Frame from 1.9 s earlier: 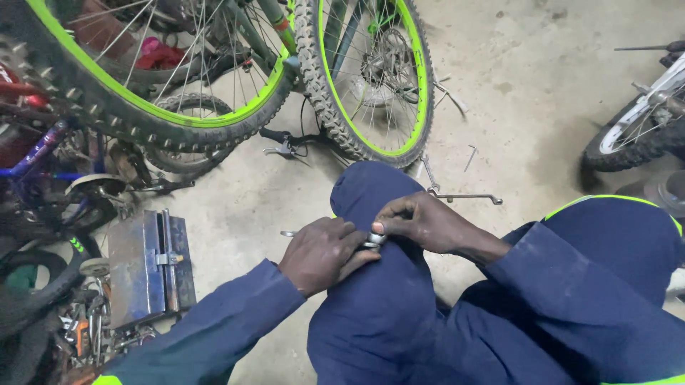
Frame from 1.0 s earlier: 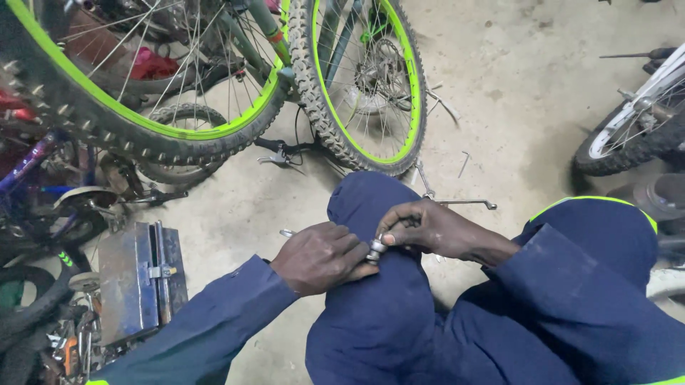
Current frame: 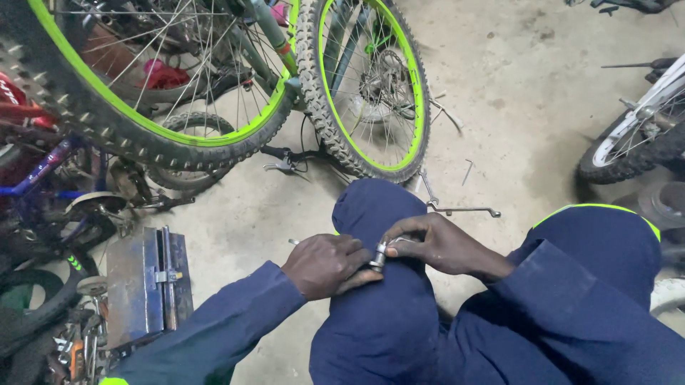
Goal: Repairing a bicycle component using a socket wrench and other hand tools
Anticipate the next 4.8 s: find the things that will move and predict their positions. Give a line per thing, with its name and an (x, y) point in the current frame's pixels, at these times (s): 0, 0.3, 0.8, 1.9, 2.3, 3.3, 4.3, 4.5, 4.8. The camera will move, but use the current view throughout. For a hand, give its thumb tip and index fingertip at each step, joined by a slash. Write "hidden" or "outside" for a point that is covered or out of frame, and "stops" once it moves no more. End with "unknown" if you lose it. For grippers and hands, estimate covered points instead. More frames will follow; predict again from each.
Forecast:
long offset ring wrench: (420, 245) (424, 254) (440, 264) (442, 287) (450, 283) (419, 283) (426, 283) stops
flat open-ended spanner: (334, 255) (335, 266) (332, 277) (334, 291) (324, 295) (327, 296) (329, 281) stops
short threaded metal bicycle part: (379, 258) (380, 266) (376, 271) (374, 281) (372, 287) (373, 290) stops
left hand: (377, 276)/(359, 262) (377, 287)/(361, 269) (376, 292)/(361, 282) (368, 302)/(361, 304) (372, 312)/(349, 302) (368, 310)/(357, 298) (364, 299)/(366, 291) stops
right hand: (386, 252)/(382, 247) (390, 262)/(396, 237) (440, 274)/(434, 272) (456, 304)/(439, 286) (464, 298)/(436, 276) (381, 274)/(376, 280) stops

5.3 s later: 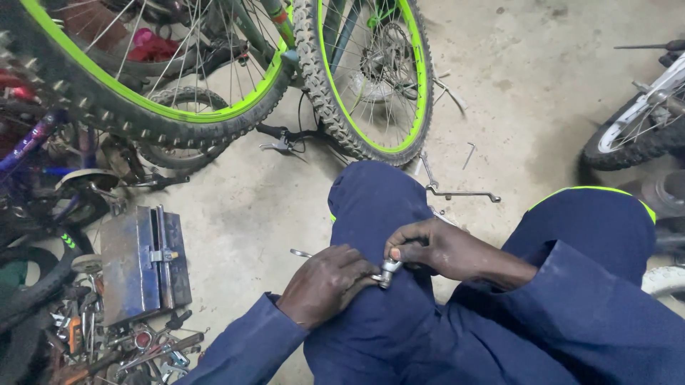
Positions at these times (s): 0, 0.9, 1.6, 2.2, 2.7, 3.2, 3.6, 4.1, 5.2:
long offset ring wrench: (437, 267) (438, 265) (452, 277) (449, 276) (453, 275) (453, 273) (457, 272) (466, 275) hidden
flat open-ended spanner: (337, 266) (345, 266) (363, 272) (358, 263) (356, 264) (353, 266) (354, 259) (366, 252) hidden
short threaded metal bicycle part: (387, 273) (390, 270) (405, 276) (400, 269) (399, 266) (402, 272) (405, 268) (414, 269) (499, 249)
left hand: (372, 280)/(374, 272) (393, 289)/(374, 272) (422, 287)/(395, 280) (418, 280)/(386, 271) (410, 278)/(385, 272) (413, 284)/(384, 278) (415, 279)/(384, 272) (420, 279)/(400, 265) unknown
right hand: (392, 256)/(389, 263) (395, 255)/(389, 263) (415, 267)/(415, 271) (411, 259)/(411, 266) (411, 264)/(413, 264) (415, 260)/(403, 263) (418, 261)/(410, 270) (427, 264)/(419, 271) (512, 249)/(488, 253)

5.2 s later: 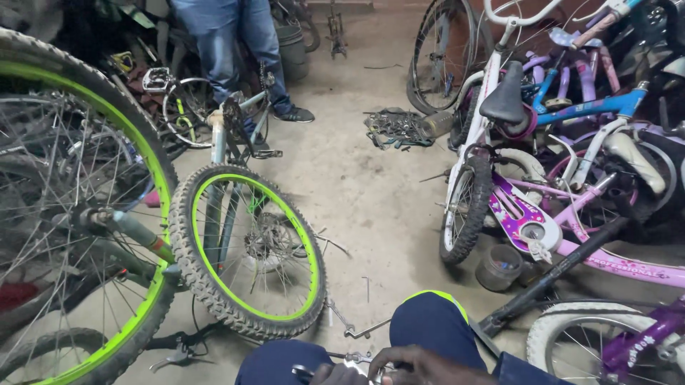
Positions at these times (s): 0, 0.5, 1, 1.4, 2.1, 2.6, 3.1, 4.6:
short threaded metal bicycle part: (379, 376) outside outside outside outside (309, 379) (304, 367) (297, 362)

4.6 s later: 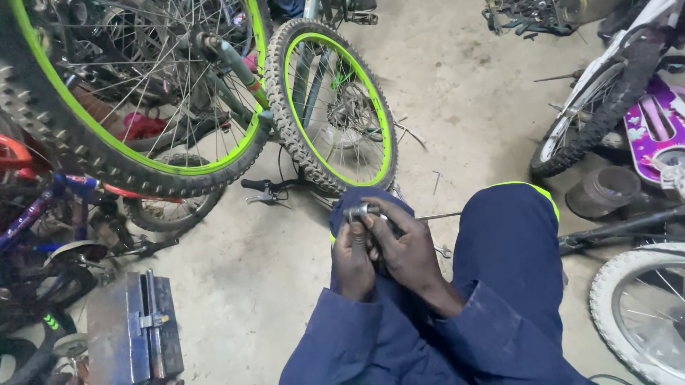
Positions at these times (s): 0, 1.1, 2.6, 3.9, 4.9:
long offset ring wrench: (405, 244) (475, 190) (473, 151) (452, 157) (445, 159)
flat open-ended spanner: (356, 244) (425, 173) (408, 171) (406, 98) (415, 122)
short threaded metal bicycle part: (361, 213) (463, 120) (456, 93) (440, 99) (437, 99)
left hand: (353, 224)/(368, 235) (428, 172)/(434, 176) (416, 169)/(420, 171) (411, 93)/(424, 110) (423, 114)/(431, 106)
right hand: (367, 220)/(360, 203) (482, 120)/(465, 117) (474, 95)/(459, 90) (453, 102)/(443, 97) (455, 95)/(441, 91)

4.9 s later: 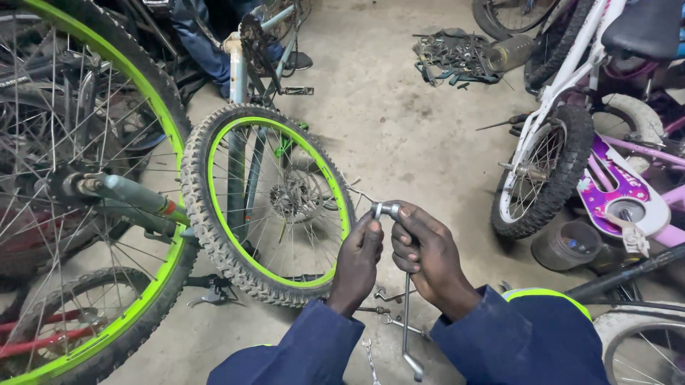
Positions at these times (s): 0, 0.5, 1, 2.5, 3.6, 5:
long offset ring wrench: (408, 289) (409, 277) (382, 281) (375, 243) (411, 260) (379, 261)
flat open-ended spanner: (366, 233) (331, 220) (327, 216) (352, 204) (363, 260) (353, 246)
short threaded metal bicycle part: (385, 210) (380, 206) (364, 211) (377, 184) (399, 191) (352, 198)
left hand: (373, 227)/(380, 209) (313, 202)/(326, 187) (302, 207)/(311, 194) (342, 204)/(349, 202) (377, 223)/(371, 244) (348, 201)/(347, 190)
right hand: (404, 212)/(388, 204) (402, 208)/(386, 199) (385, 213)/(363, 202) (396, 189)/(379, 173) (418, 192)/(401, 181) (380, 267)/(367, 265)

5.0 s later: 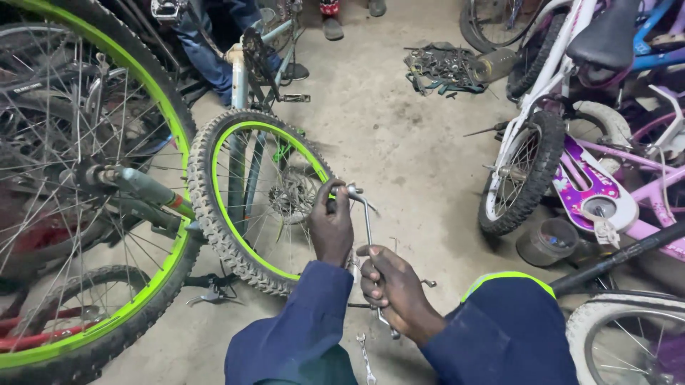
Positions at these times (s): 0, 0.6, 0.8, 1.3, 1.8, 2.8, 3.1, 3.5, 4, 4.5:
long offset ring wrench: (371, 248) (357, 260) (347, 267) (398, 269) (435, 249) (442, 282) (443, 282) (434, 275) (435, 285) (438, 274)
flat open-ended spanner: (348, 235) (336, 222) (326, 232) (360, 262) (404, 274) (413, 304) (415, 309) (412, 285) (412, 291) (419, 291)
short threaded metal bicycle part: (348, 190) (341, 197) (332, 212) (362, 232) (400, 236) (408, 274) (410, 277) (403, 267) (402, 277) (405, 273)
left hand: (344, 193)/(343, 183) (336, 200)/(331, 186) (329, 216)/(328, 206) (353, 232)/(353, 230) (395, 243)/(397, 238) (417, 286)/(410, 277) (421, 289)/(412, 281) (412, 282)/(403, 269) (409, 288)/(402, 278) (413, 290)/(409, 278)
right hand: (372, 253)/(360, 252) (355, 292)/(348, 307) (346, 308)/(339, 305) (410, 293)/(408, 307) (446, 257)/(447, 269) (451, 291)/(458, 293) (449, 277)/(456, 281) (452, 290)/(455, 294) (446, 292)/(448, 290) (449, 279)/(450, 277)

